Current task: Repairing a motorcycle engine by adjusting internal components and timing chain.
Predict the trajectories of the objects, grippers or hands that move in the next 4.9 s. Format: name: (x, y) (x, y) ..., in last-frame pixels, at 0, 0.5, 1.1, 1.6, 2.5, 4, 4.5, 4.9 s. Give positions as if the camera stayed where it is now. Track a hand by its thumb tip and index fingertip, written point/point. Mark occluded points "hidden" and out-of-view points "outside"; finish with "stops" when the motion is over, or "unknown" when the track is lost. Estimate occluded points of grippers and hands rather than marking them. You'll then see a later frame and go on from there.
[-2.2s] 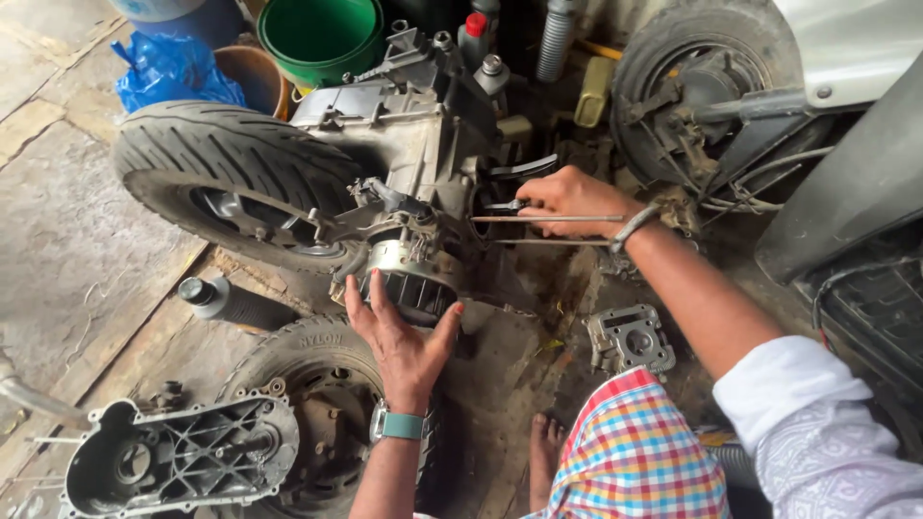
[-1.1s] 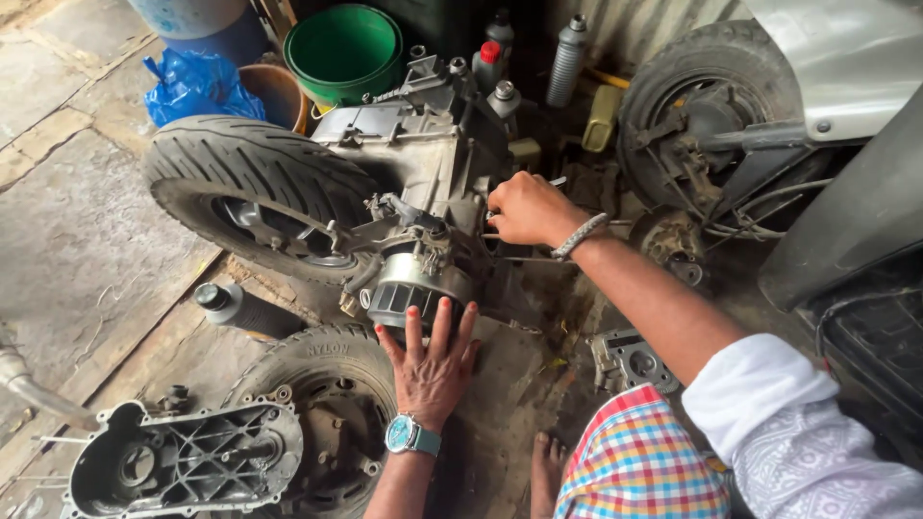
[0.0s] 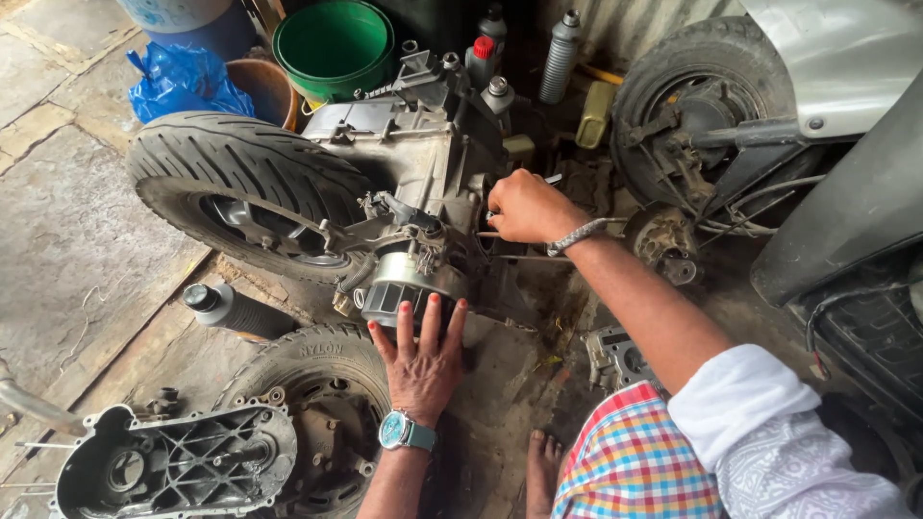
left hand: (453, 338)/(459, 305) (438, 312)/(356, 285) (479, 341)/(448, 298) (432, 306)/(352, 306) (451, 342)/(430, 314) (458, 323)/(379, 301) (473, 332)/(404, 305) (458, 321)/(364, 299)
right hand: (491, 222)/(494, 212) (518, 218)/(514, 207) (503, 224)/(500, 214) (498, 226)/(494, 215) (509, 216)/(495, 221) (520, 209)/(515, 208) (519, 234)/(517, 233) (520, 225)/(521, 215)

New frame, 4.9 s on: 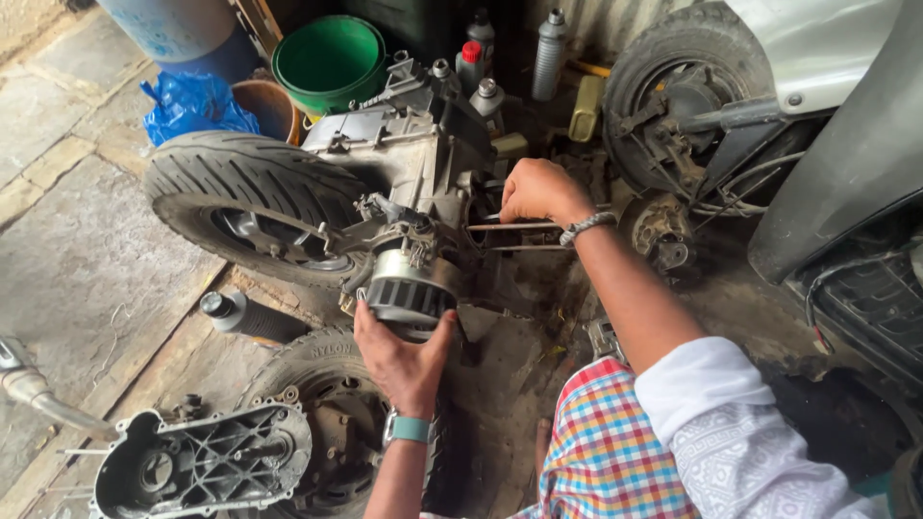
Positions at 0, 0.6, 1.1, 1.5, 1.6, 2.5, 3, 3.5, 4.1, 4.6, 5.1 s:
metal timing chain: (490, 216) (486, 212) (490, 214) (481, 209) (483, 210) (496, 185) (486, 200) hidden hidden hidden (497, 197)
left hand: (449, 316)/(357, 299) (382, 304)/(398, 311) (458, 327)/(363, 301) (420, 308)/(360, 309) (396, 303)/(374, 317) (451, 321)/(360, 301) (448, 332)/(401, 307) (453, 310)/(360, 305) (461, 313)/(365, 305) stops
right hand: (508, 221)/(509, 211) (497, 221)/(501, 209) (507, 227)/(507, 216) (494, 209)/(498, 200) (498, 211)/(500, 201) (512, 154)/(506, 153) (493, 215)/(499, 213) (504, 224)/(500, 204) (510, 222)/(503, 202) (514, 222)/(503, 198) (519, 201)/(507, 194)

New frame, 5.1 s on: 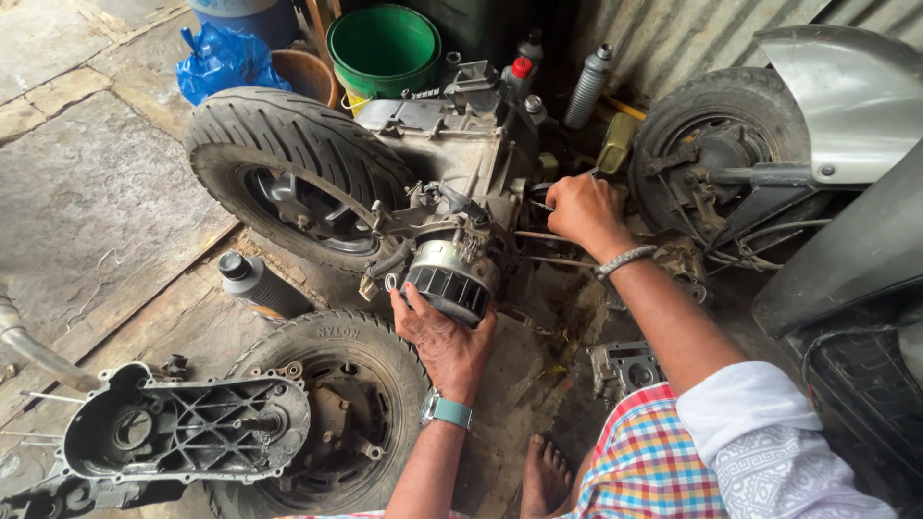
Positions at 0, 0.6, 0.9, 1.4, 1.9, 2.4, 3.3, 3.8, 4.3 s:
flywheel with black cooling fan: (450, 281) (448, 283) (448, 281) (441, 281) (433, 283) (438, 284) (425, 286) (444, 279) (430, 283)
metal timing chain: (539, 203) (556, 185) (563, 208) (578, 194) (577, 205) (578, 209) (579, 187) (580, 193) (571, 205)
left hand: (490, 309)/(405, 284) (488, 311)/(404, 287) (486, 310)/(402, 285) (452, 284)/(383, 292) (404, 279)/(419, 291) (479, 316)/(415, 274) (378, 289)/(379, 298) (482, 312)/(417, 267) (382, 277)/(428, 297)
right hand: (560, 211)/(549, 202) (570, 178)/(573, 167) (614, 218)/(614, 218) (627, 180)/(624, 197) (627, 202)/(620, 204) (618, 203)/(617, 204) (634, 172)/(625, 176) (632, 183)/(627, 185) (603, 209)/(607, 208)

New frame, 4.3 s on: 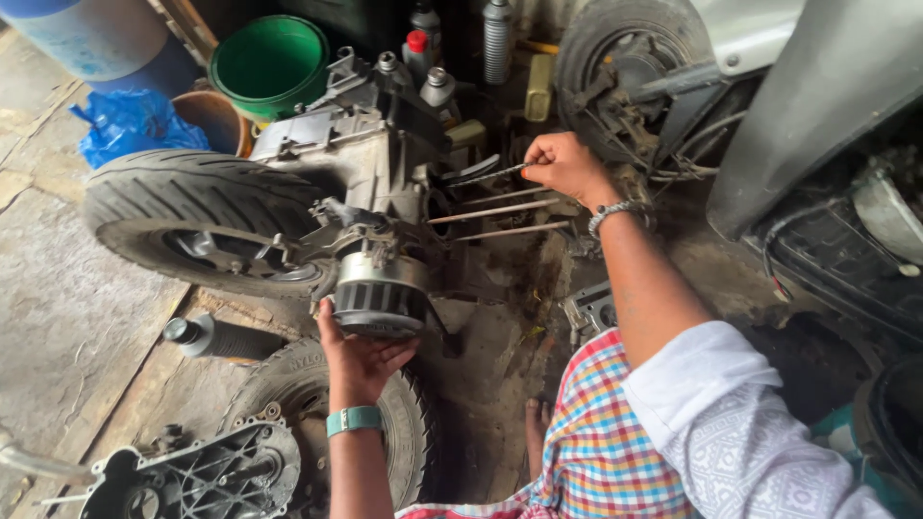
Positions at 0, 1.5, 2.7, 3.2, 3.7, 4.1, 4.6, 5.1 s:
flywheel with black cooling fan: (381, 294) (381, 295) (390, 289) (402, 299) stops
metal timing chain: (492, 176) (476, 171) (461, 197) (470, 198) stops
sleeved wiring cable with connectors: (326, 283) (326, 283) (326, 283) (327, 287) (327, 291) (335, 287) (351, 286) (281, 279)
left hand: (319, 308)/(381, 309) (356, 305)/(323, 304) (449, 322)/(434, 288) (298, 294)/(281, 290) (302, 276)/(296, 272) (293, 284)/(303, 278) (311, 293)/(343, 289) (236, 301)/(251, 297)
right hand: (523, 171)/(528, 168) (499, 146)/(503, 145) (467, 187)/(474, 176) stops

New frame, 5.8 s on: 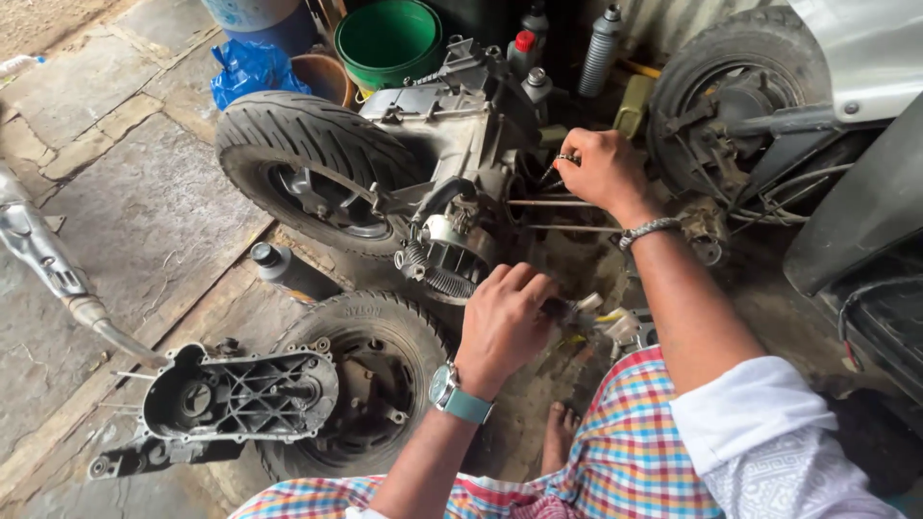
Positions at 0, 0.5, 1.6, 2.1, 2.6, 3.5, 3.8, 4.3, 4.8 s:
sleeved wiring cable with connectors: (483, 245) (337, 230) (392, 265) (368, 237) (365, 220) (400, 243) stops
left hand: (549, 314)/(548, 292) (289, 232)/(270, 216) (394, 293)/(396, 281) (372, 271)/(367, 258) (376, 241)/(364, 218) (432, 267)/(391, 231) (486, 309)/(435, 258) (411, 270)/(430, 278) (485, 298)/(398, 258)

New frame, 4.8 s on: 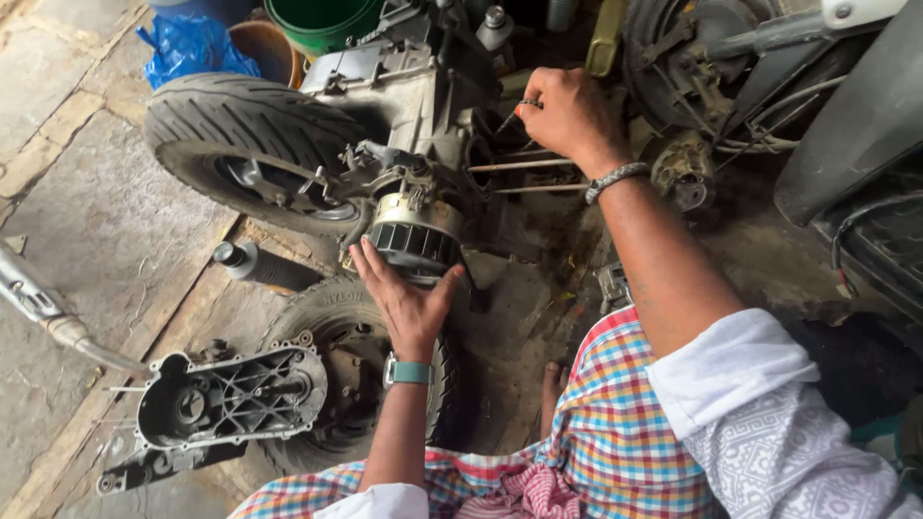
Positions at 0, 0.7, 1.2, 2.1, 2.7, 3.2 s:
metal timing chain: (513, 120) (510, 124) (510, 132) (509, 137) (508, 129) (543, 138)
left hand: (459, 269)/(359, 239) (450, 275)/(422, 244) (354, 258)/(425, 263) (458, 281)/(455, 260) (475, 267)/(453, 242) (458, 263)/(425, 225)
right hand: (518, 104)/(529, 100) (518, 109)/(529, 101) (521, 115)/(535, 115) (521, 118)/(530, 116) (521, 115)/(529, 112) (587, 132)/(585, 131)

